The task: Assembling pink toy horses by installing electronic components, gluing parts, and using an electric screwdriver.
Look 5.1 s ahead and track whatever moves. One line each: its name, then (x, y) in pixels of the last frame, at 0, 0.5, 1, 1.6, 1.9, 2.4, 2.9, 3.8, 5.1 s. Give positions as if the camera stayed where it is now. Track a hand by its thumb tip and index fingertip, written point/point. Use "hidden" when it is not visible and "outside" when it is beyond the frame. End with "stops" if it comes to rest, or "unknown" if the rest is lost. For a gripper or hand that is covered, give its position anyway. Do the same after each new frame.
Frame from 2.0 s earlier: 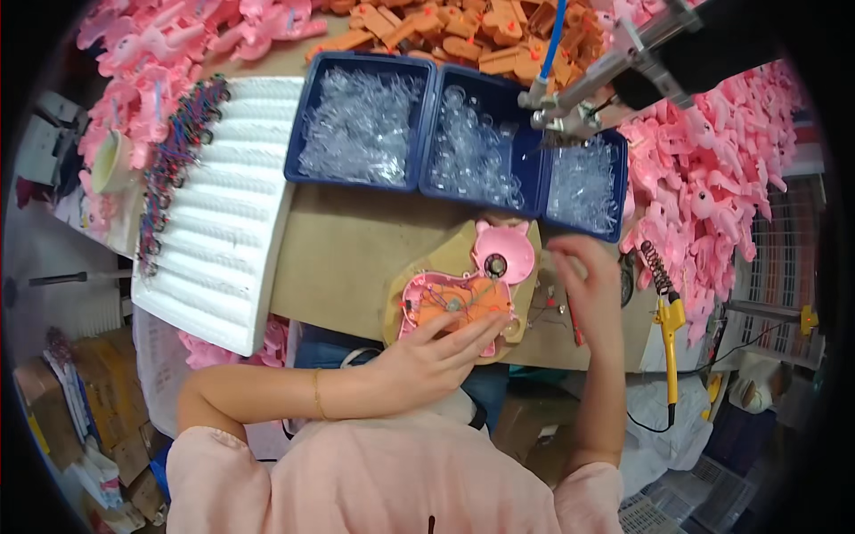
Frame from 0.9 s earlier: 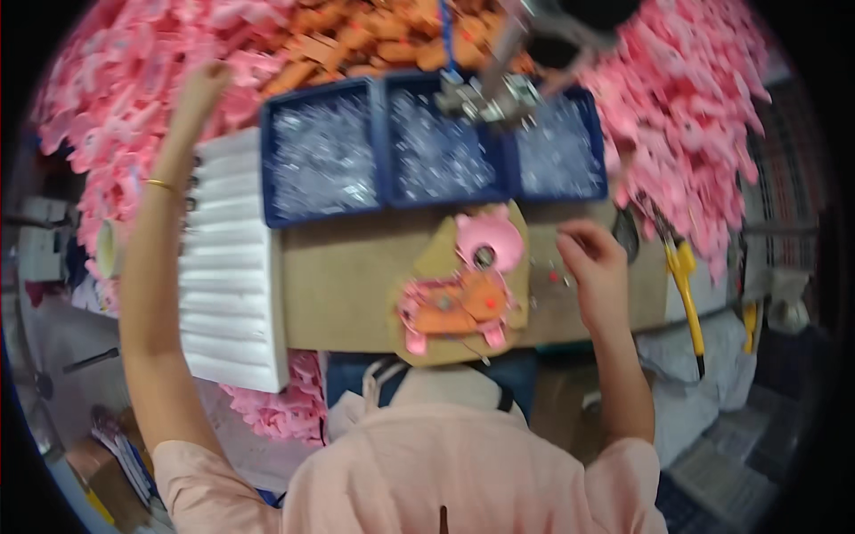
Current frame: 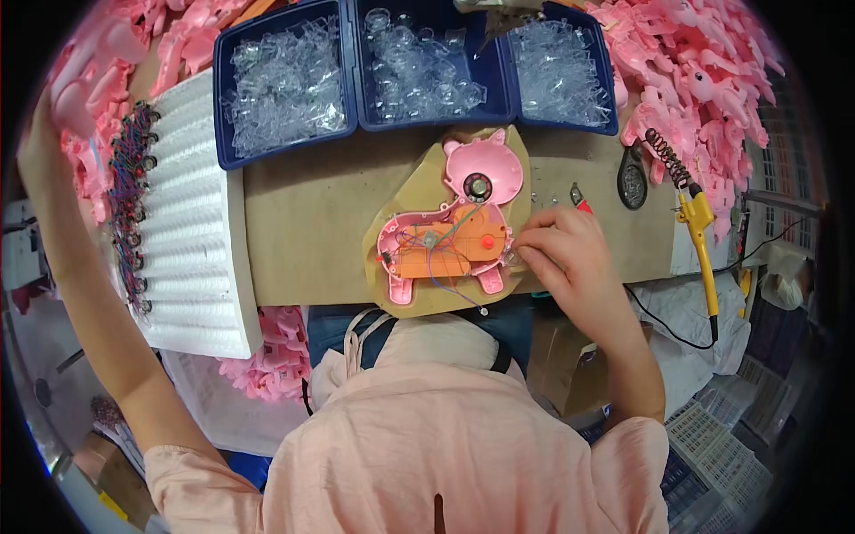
pink horse shell half with blue lever: hidden (313, 214) (432, 202) (349, 213) (374, 202) (408, 225) (416, 222) (406, 220) (527, 260)
right hand: (527, 255)/(527, 238) (523, 245)/(518, 226) (482, 287)/(464, 159) (468, 321)/(458, 297) (471, 314)/(457, 285) (456, 279)/(445, 260) (444, 275)/(442, 259) (431, 263)/(428, 246) (515, 258)/(482, 191)

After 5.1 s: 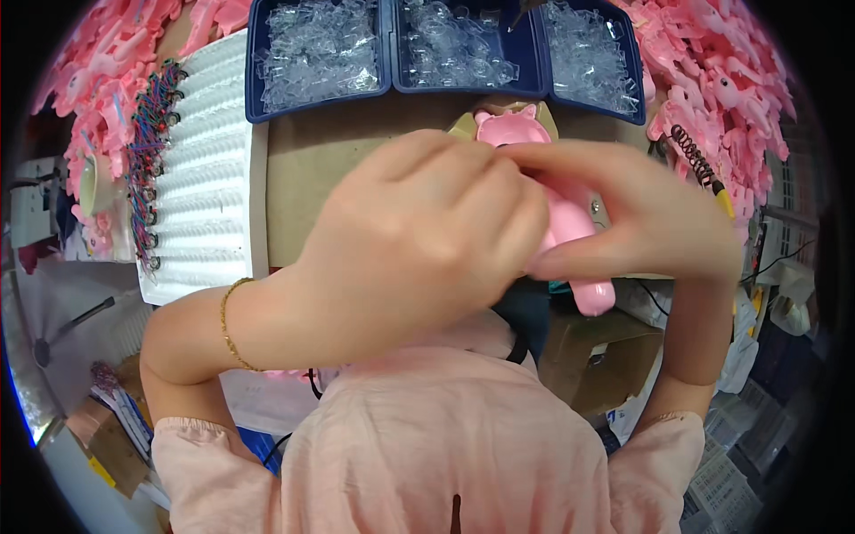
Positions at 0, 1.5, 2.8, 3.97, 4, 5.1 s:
pink horse shell half with blue lever: (564, 227) (516, 177) (460, 189) (483, 207) (481, 206) (507, 188)
left hand: (479, 225)/(510, 184) (461, 277)/(484, 238) (461, 269)/(466, 264) (407, 291)/(424, 258) (403, 275)/(417, 240) (479, 251)/(513, 183)
right hand: (554, 222)/(522, 154) (509, 216)/(500, 187) (507, 197)/(507, 175) (519, 251)/(468, 175) (520, 252)/(468, 176) (516, 261)/(501, 278)

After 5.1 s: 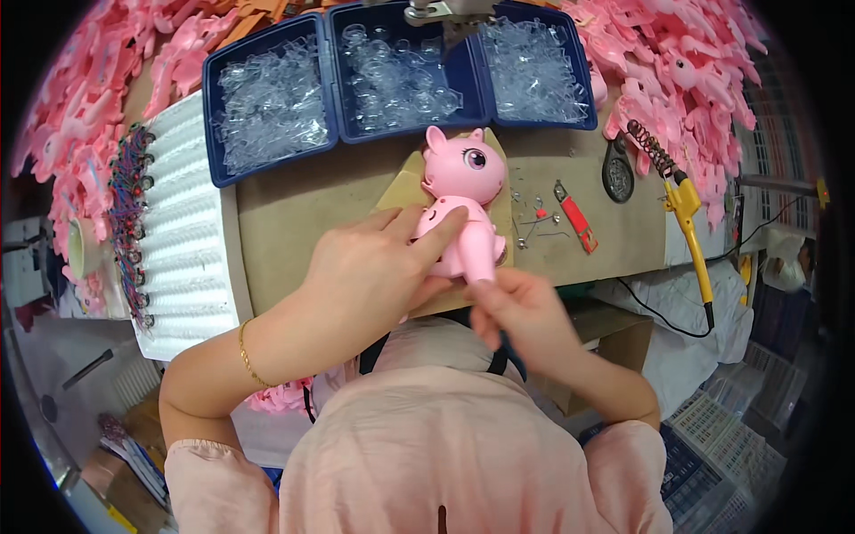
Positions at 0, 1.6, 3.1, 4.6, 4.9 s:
pink horse shell half with blue lever: (457, 220) (468, 219) (472, 221) (472, 222) (436, 231)
black hanging electric screwdriver: (454, 13) (454, 13) (737, 129) (766, 186) (694, 87)
left hand: (437, 285)/(461, 216) (463, 277)/(466, 215) (445, 236)/(466, 170) (456, 209)/(469, 162) (288, 94)/(292, 93)

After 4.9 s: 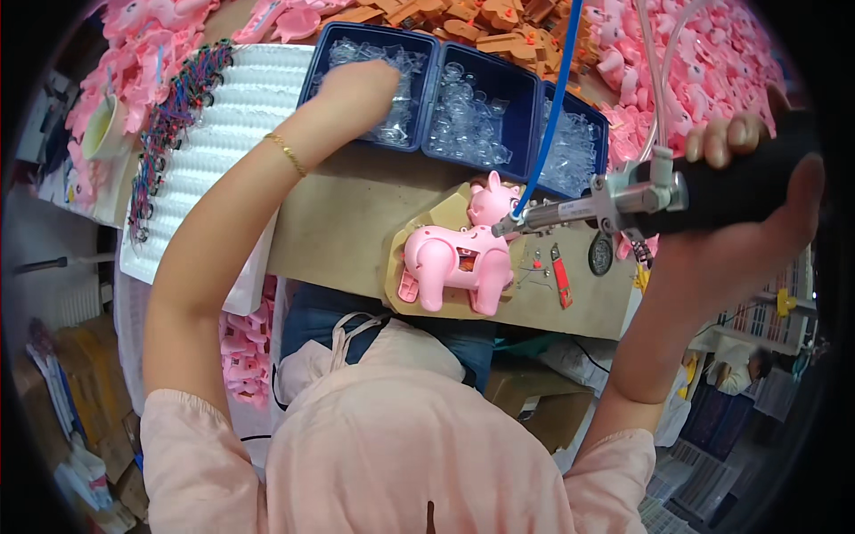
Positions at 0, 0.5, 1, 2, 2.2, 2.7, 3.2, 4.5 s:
pink horse shell half with gearbox and wiring: (412, 284) (412, 284) (412, 284) (412, 284) (412, 284) (412, 284) hidden (435, 244)
pink horse shell half with blue lever: (465, 250) (465, 250) (465, 250) (465, 250) (465, 250) (465, 250) (472, 243) (456, 277)
black hanging electric screwdriver: (681, 194) (648, 165) (623, 175) (577, 266) (552, 280) (609, 87) hidden (679, 31)
left hand: (378, 90)/(380, 91) (389, 82)/(394, 73) (391, 81)/(381, 81) (411, 340)/(422, 327) (414, 345)/(423, 333) (423, 276)/(433, 240) (443, 285)/(456, 222) (436, 326)/(446, 255)
right hand: (804, 164)/(754, 126) (755, 123)/(698, 92) unknown

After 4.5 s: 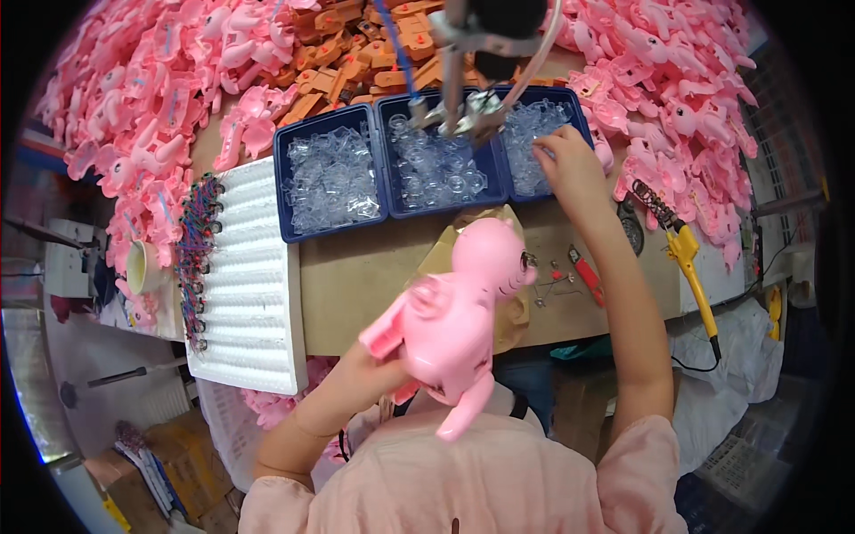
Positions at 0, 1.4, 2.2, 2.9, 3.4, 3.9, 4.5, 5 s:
pink horse shell half with gearbox and wiring: (425, 300) (438, 339) (459, 401) (430, 376) (309, 418) hidden hidden hidden
pink horse shell half with blue lever: (465, 320) (403, 331) (446, 373) (404, 348) (311, 441) hidden hidden hidden
clear plastic dome piece: (427, 296) (344, 342) (429, 428) hidden hidden hidden hidden hidden
left hand: (437, 378)/(441, 306) (420, 392)/(418, 336) (442, 381)/(422, 338) (362, 355)/(448, 360) (287, 459)/(285, 429) (200, 488)/(195, 480) unknown
right hand: (538, 154)/(538, 146) (438, 383)/(452, 346) (562, 338)/(497, 314) (476, 404)/(446, 240) (440, 392)/(410, 344) (542, 210)/(538, 207) (576, 97)/(583, 100) (600, 157)/(607, 160)

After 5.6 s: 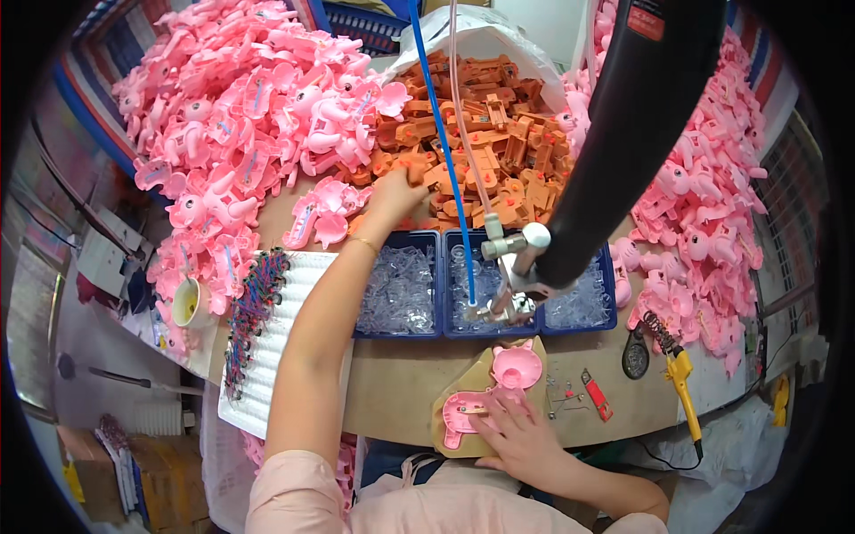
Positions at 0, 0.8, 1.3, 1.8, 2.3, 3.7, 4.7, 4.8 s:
orange plastic gearbox: (412, 170) (479, 405) (493, 419) (495, 416) (491, 404) (485, 414) stops
left hand: (424, 196)/(408, 185) (468, 420)/(470, 395) (468, 443)/(483, 407) (483, 437)/(488, 414) (476, 431)/(474, 400) (232, 331)/(229, 328) (233, 368)/(232, 360) (236, 369)/(235, 358)
right hand: (489, 459)/(483, 419) (512, 411)/(514, 394) (519, 431)/(533, 408) (530, 408)/(520, 384) (559, 401)/(554, 391) (475, 446)/(465, 443) (363, 454)/(340, 440) unknown

